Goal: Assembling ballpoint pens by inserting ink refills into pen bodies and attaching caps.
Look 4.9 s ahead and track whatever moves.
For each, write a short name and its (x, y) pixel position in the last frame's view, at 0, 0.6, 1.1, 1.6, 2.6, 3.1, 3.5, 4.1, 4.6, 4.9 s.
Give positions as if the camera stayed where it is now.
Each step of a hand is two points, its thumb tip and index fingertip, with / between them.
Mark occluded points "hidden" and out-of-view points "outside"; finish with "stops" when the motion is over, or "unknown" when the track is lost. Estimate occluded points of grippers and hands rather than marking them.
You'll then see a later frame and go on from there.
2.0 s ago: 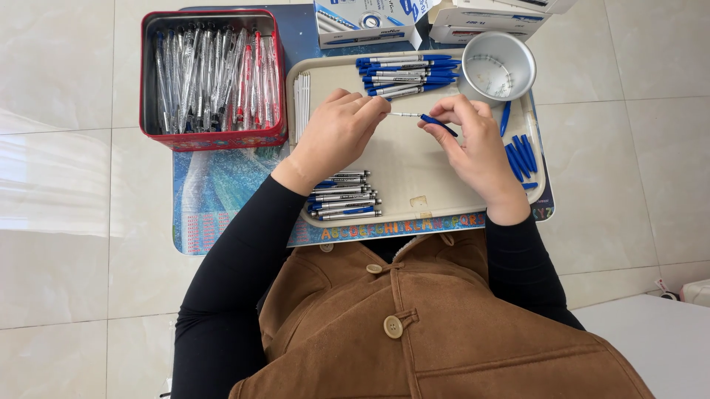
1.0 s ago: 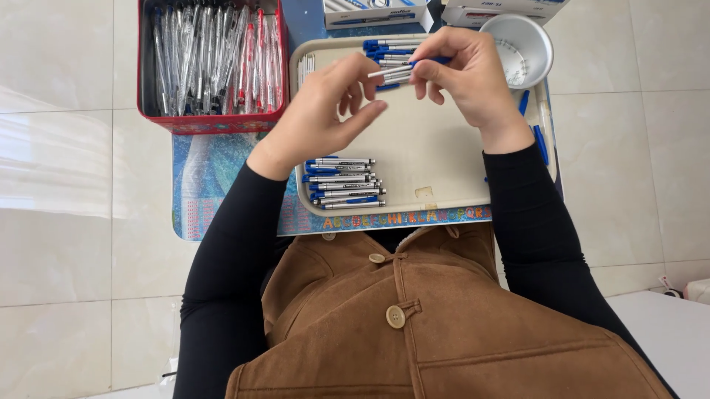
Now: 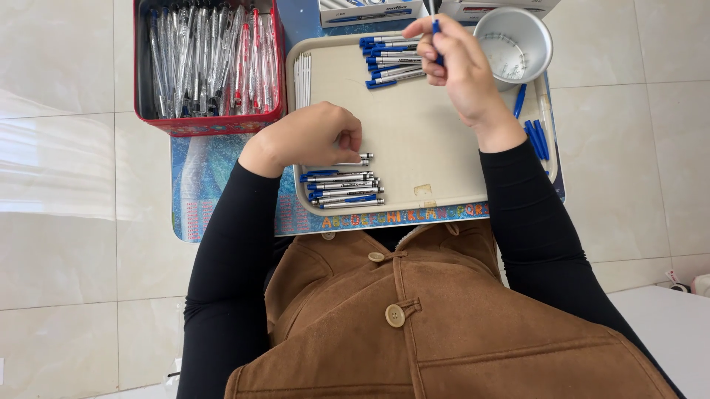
blue pen grip section: (438, 42) hidden hidden (401, 68) (398, 74) (396, 72) (397, 75) (398, 75) (399, 78) (390, 79)
silver pen barrel with blue clip: (348, 163) (346, 65) (346, 67) (366, 80) (362, 77) (363, 74) (362, 76) stops
left hand: (354, 158)/(350, 156) (354, 64)/(346, 63) (341, 61)/(340, 66) (369, 76)/(367, 76) (363, 77)/(360, 76) (361, 70)/(359, 70) (362, 72)/(360, 72) stops
right hand: (434, 38)/(407, 38) (401, 65)/(386, 65) (399, 64)/(382, 64) (382, 84)/(396, 79) (383, 83)/(383, 70) (382, 76)/(376, 72) (380, 84)/(382, 75) (381, 85)/(385, 75) (379, 84)/(380, 77) (386, 73)/(395, 97)

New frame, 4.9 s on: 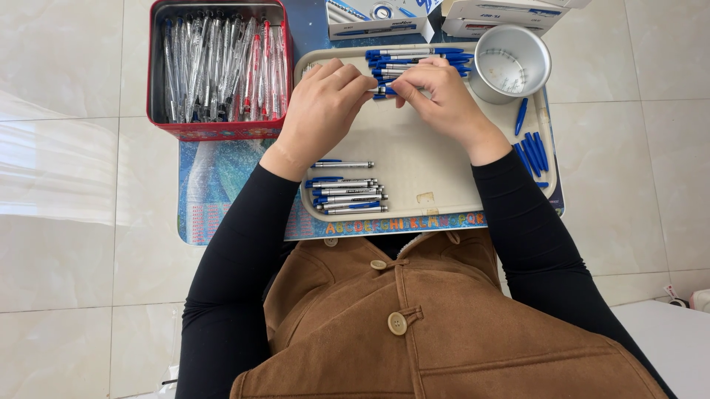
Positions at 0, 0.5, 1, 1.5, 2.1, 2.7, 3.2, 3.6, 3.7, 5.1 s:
blue pen grip section: (395, 91) (398, 91) (400, 92) (392, 100) (337, 121) (329, 118) hidden hidden hidden (446, 50)
silver pen barrel with blue clip: (373, 91) (369, 92) (372, 93) (378, 100) (291, 62) (281, 70) (360, 99) (386, 53) (385, 53) (397, 53)
left hand: (371, 88)/(369, 85) (369, 94)/(368, 88) (367, 96)/(367, 90) (378, 98)/(363, 103) (250, 40)/(295, 97) (242, 40)/(307, 84) (315, 74)/(345, 94) (273, 46)/(332, 23) (274, 47)/(333, 27) (306, 77)/(293, 61)
right hand: (391, 85)/(399, 108) (384, 97)/(385, 90) (387, 97)/(386, 94) (392, 100)/(400, 118) (377, 111)/(375, 119) (373, 115)/(377, 119) (372, 117)/(371, 130) (412, 65)/(394, 58) (410, 68)/(395, 60) (531, 44)/(528, 55)

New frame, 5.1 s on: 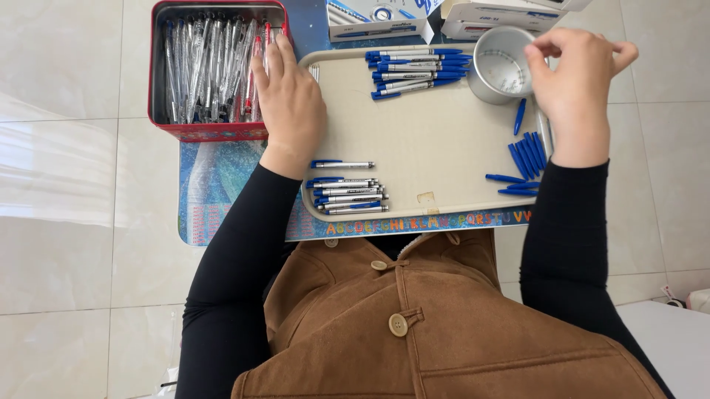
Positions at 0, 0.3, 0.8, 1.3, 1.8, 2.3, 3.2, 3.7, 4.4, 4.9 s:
white ink refill: hidden hidden hidden (315, 57) (409, 103) (404, 97) (403, 99) (405, 93) (399, 87) (401, 86)
small metal spring: hidden hidden hidden hidden (443, 57) (422, 71) (414, 80) (414, 79) (409, 72) (409, 71)
blue pen grip section: (519, 116) (519, 116) (519, 116) (519, 116) (519, 116) (519, 116) (519, 116) (519, 116) (532, 109) (518, 109)
left hand: (307, 78)/(294, 62) (305, 89)/(298, 88) (307, 90)/(300, 84) (313, 74)/(304, 76) (399, 120)/(385, 131) (396, 113)/(381, 127) (394, 116)/(377, 132) (397, 112)/(382, 125) (394, 106)/(377, 122) (390, 103)/(386, 118)
right hand: (530, 45)/(527, 56) (500, 66)/(507, 67) (518, 83)/(507, 83) (506, 80)/(501, 80) (438, 76)/(428, 49) (423, 79)/(411, 54) (420, 79)/(412, 65) (407, 91)/(404, 68) (530, 111)/(535, 120) (520, 115)/(528, 110)

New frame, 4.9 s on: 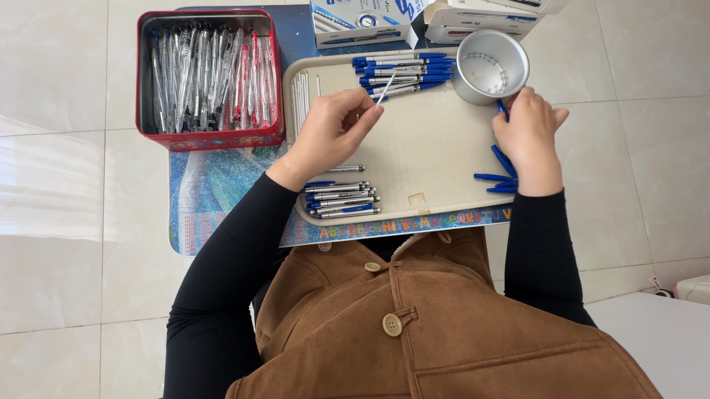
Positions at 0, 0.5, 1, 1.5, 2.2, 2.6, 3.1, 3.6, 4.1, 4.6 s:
white ink refill: (386, 89) (390, 99) (384, 106) (384, 108) (441, 71) (386, 94) (386, 102) hidden hidden hidden
small metal spring: (394, 74) (405, 94) (393, 108) (394, 110) hidden hidden hidden hidden hidden hidden
blue pen grip section: (503, 109) (426, 110) (412, 116) (413, 117) (430, 101) (418, 115) (422, 109) (403, 124) stops
silver pen barrel with blue clip: (346, 168) (346, 168) (346, 168) (346, 168) (346, 168) (353, 156) (356, 99) (378, 121) (382, 123) (385, 121)
left hand: (376, 106)/(373, 121) (377, 104)/(373, 103) (369, 98)/(369, 104) (369, 98)/(369, 103) (369, 116)/(360, 107) (354, 159)/(354, 159) (354, 96)/(350, 100) (376, 121)/(374, 119) (382, 125)/(380, 124) (382, 120)/(381, 117)
right hand: (505, 114)/(512, 109) (417, 113)/(418, 104) (408, 117)/(405, 113) (408, 119)/(406, 114) (430, 103)/(426, 95) (408, 116)/(412, 108) (415, 111)/(415, 107) (396, 127)/(396, 119) (396, 127)/(390, 121) (405, 122)/(400, 134)

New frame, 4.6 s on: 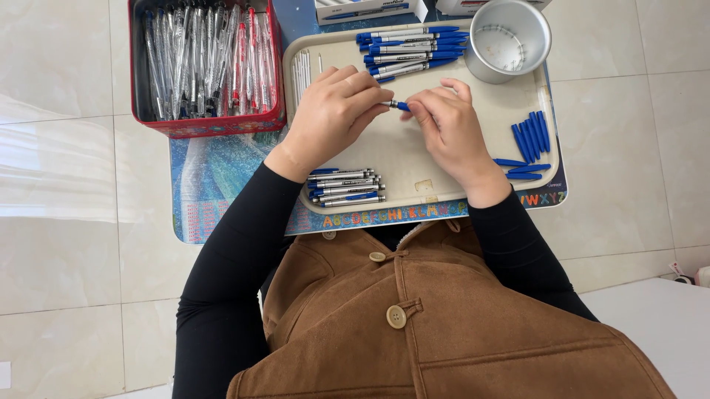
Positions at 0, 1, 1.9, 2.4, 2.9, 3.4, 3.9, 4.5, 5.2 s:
blue pen grip section: (405, 106) (414, 105) (415, 108) (415, 107) (407, 112) (404, 113) (380, 119) (342, 127) (344, 129)
silver pen barrel with blue clip: (386, 103) (384, 101) (385, 104) (385, 104) (384, 110) (390, 112) (339, 92) (286, 76) (292, 82)
left hand: (387, 100)/(386, 97) (387, 99)/(383, 95) (390, 102)/(385, 98) (389, 101)/(383, 100) (389, 113)/(383, 107) (389, 111)/(382, 113) (312, 52)/(368, 92) (265, 39)/(306, 46) (282, 49)/(308, 59)
right hand: (411, 102)/(407, 116) (404, 108)/(406, 103) (401, 110)/(407, 107) (391, 120)/(403, 92) (397, 112)/(401, 109) (399, 112)/(401, 114) (381, 140)/(383, 131) (392, 125)/(392, 114) (352, 144)/(346, 132)

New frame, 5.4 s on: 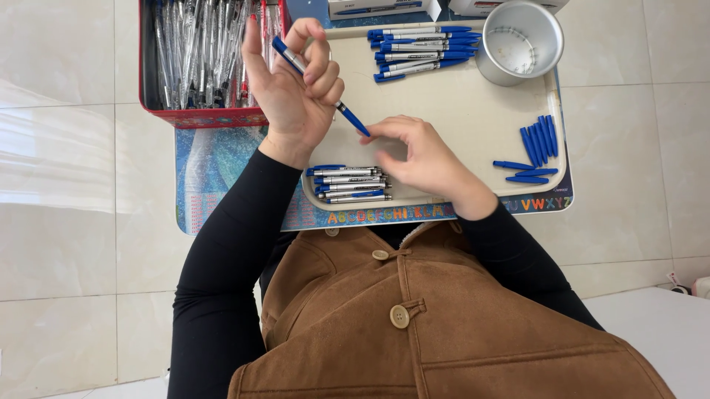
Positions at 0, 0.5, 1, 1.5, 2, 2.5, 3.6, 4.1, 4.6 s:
blue pen grip section: (355, 122) (390, 110) (454, 25) (457, 34) stops
silver pen barrel with blue clip: (297, 63) (331, 81) (408, 31) (411, 25) stops
white ink refill: (337, 70) (337, 70) (337, 70) (337, 70) (337, 70) (337, 70) (370, 40) (442, 117) (438, 114)
small metal spring: hidden hidden hidden hidden hidden hidden (425, 130) (439, 114) (438, 119)
left hand: (253, 22)/(318, 41) (268, 35)/(328, 81) (278, 26)/(339, 43) (326, 77)/(315, 69) (328, 76)/(319, 62) (325, 79)/(318, 70) (329, 86)/(323, 82) (380, 134)/(384, 140) (375, 132)/(378, 138)
right hand: (377, 151)/(359, 144) (374, 116)/(363, 101) (455, 28)/(451, 22) outside/(536, 2) (508, 37)/(494, 31) (528, 53)/(520, 48) (430, 122)/(422, 125) (444, 117)/(435, 112) (447, 116)/(436, 115)

